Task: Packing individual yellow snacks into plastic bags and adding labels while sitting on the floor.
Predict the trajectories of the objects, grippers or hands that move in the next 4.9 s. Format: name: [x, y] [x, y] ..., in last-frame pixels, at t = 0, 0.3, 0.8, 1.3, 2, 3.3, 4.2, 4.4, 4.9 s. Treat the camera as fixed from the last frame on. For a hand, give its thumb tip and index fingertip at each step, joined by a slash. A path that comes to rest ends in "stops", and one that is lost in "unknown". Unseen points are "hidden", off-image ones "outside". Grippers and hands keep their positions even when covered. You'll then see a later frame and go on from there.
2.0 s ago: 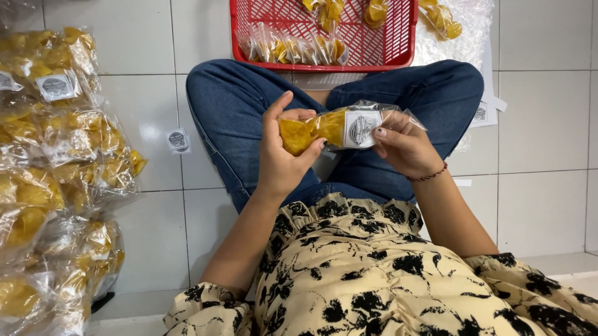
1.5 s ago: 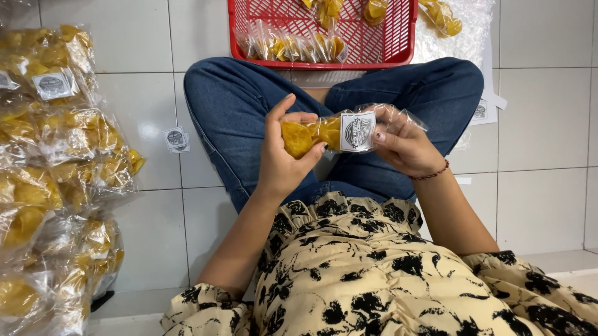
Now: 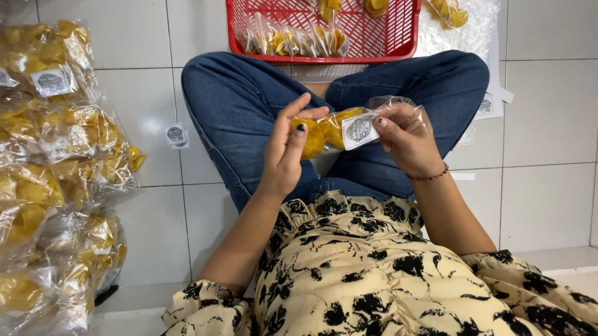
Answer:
left hand: [310, 132]/[309, 96] [331, 146]/[307, 97] [297, 125]/[306, 93] [323, 141]/[311, 100] [321, 137]/[309, 106] [322, 132]/[321, 103] [326, 145]/[321, 104] [326, 145]/[323, 105] [318, 142]/[316, 107]
right hand: [376, 120]/[376, 116] [381, 121]/[380, 114] [376, 125]/[382, 105] [368, 127]/[372, 115] [367, 124]/[368, 118] [365, 119]/[368, 114] stops

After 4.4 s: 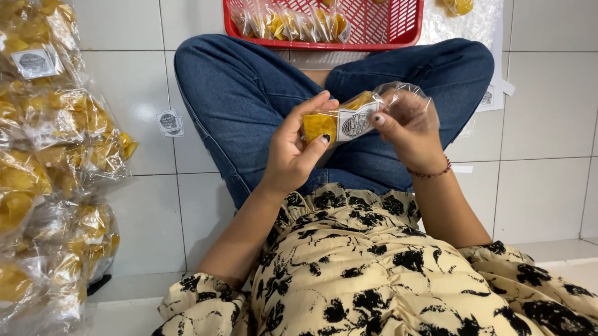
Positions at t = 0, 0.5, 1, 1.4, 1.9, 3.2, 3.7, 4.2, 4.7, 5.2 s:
clear bag of yellow chips: [355, 117] [354, 122] [358, 139] [359, 141] [361, 126] [347, 75] [356, 49] [361, 34] [356, 39] [361, 45]
white label with round logo: [357, 122] [353, 125] [310, 126] hidden hidden hidden hidden hidden hidden hidden
left hand: [329, 137]/[328, 94] [321, 133]/[319, 96] [291, 117]/[301, 88] [323, 135]/[338, 115] [338, 123]/[347, 117] [338, 117]/[339, 73] [314, 40]/[316, 25] [350, 62]/[344, 9] [341, 65]/[349, 21] [331, 58]/[331, 35]
right hand: [374, 116]/[375, 108] [377, 112]/[375, 103] [456, 104]/[455, 81] [361, 146]/[365, 138] [365, 133]/[372, 127] [358, 102]/[346, 70] [377, 23]/[387, 20] [370, 34]/[371, 32] [365, 43]/[363, 42] [377, 8]/outside

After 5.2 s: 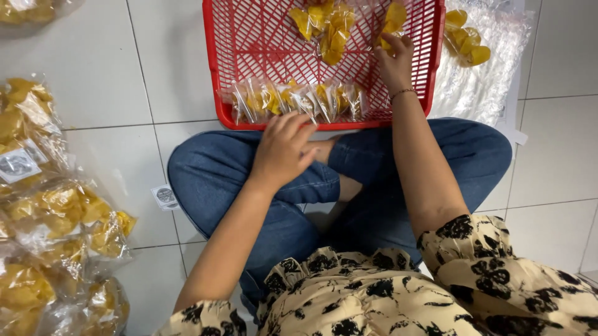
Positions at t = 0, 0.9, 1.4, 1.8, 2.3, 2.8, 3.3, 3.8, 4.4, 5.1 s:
clear bag of yellow chips: [392, 23] [399, 35] [311, 180] outside outside outside outside outside outside outside
left hand: [320, 147]/[320, 123] [312, 139]/[313, 129] [330, 150]/[305, 103] [325, 249]/[319, 209] [337, 299]/[345, 266] [333, 310]/[343, 278] [312, 267]/[303, 251] [302, 264]/[294, 271] [207, 250]/[190, 248] [161, 213]/[147, 210]
right hand: [375, 51]/[380, 36] [372, 51]/[376, 45] [314, 192]/[311, 170] [357, 269]/[372, 229] [380, 330]/[380, 314] outside/[408, 334] [482, 293]/[488, 283] [410, 324]/[386, 301] [497, 334]/[477, 313] [442, 309]/[426, 297]

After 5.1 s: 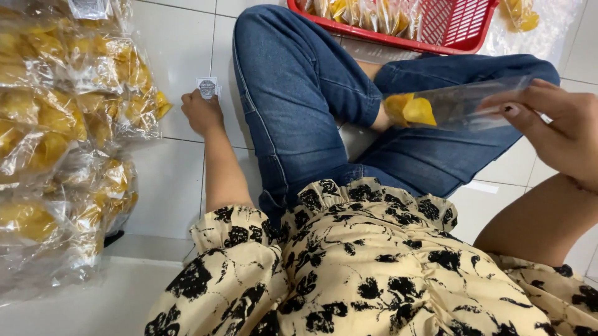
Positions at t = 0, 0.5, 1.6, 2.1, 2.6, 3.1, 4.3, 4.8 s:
clear bag of yellow chips: [444, 106] [447, 105] [440, 107] [442, 111] [451, 91] [408, 98] [381, 105] [378, 102]
white label with round logo: [206, 89] [206, 86] [203, 88] [203, 89] [210, 57] [383, 87] [437, 110] [401, 107]
left hand: [212, 98]/[199, 93] [210, 96]/[203, 92] [210, 95]/[196, 89] [207, 94]/[195, 88] [209, 69]/[203, 61] [364, 96]/[364, 89] [355, 124]/[357, 83] [341, 120]/[351, 74]
right hand: [507, 108]/[491, 104] [500, 105]/[487, 96] [485, 114]/[468, 101] [484, 117]/[469, 104] [504, 81]/[509, 56] [437, 102]/[416, 92] [454, 112]/[451, 105] [451, 103]/[414, 103]

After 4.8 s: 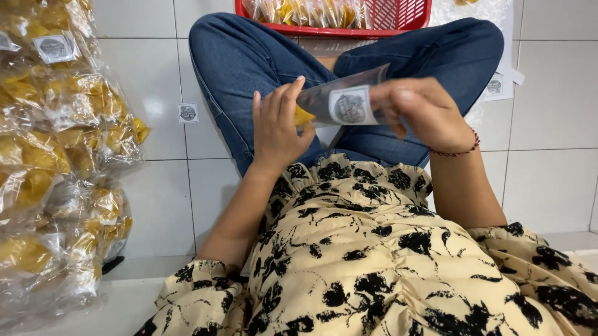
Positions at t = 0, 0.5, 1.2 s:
white label with round logo: [351, 105] [328, 117] [344, 102]
left hand: [305, 125]/[303, 79] [308, 120]/[302, 77] [298, 126]/[261, 77]
right hand: [396, 95]/[364, 100] [348, 119]/[339, 106] [355, 102]/[356, 88]

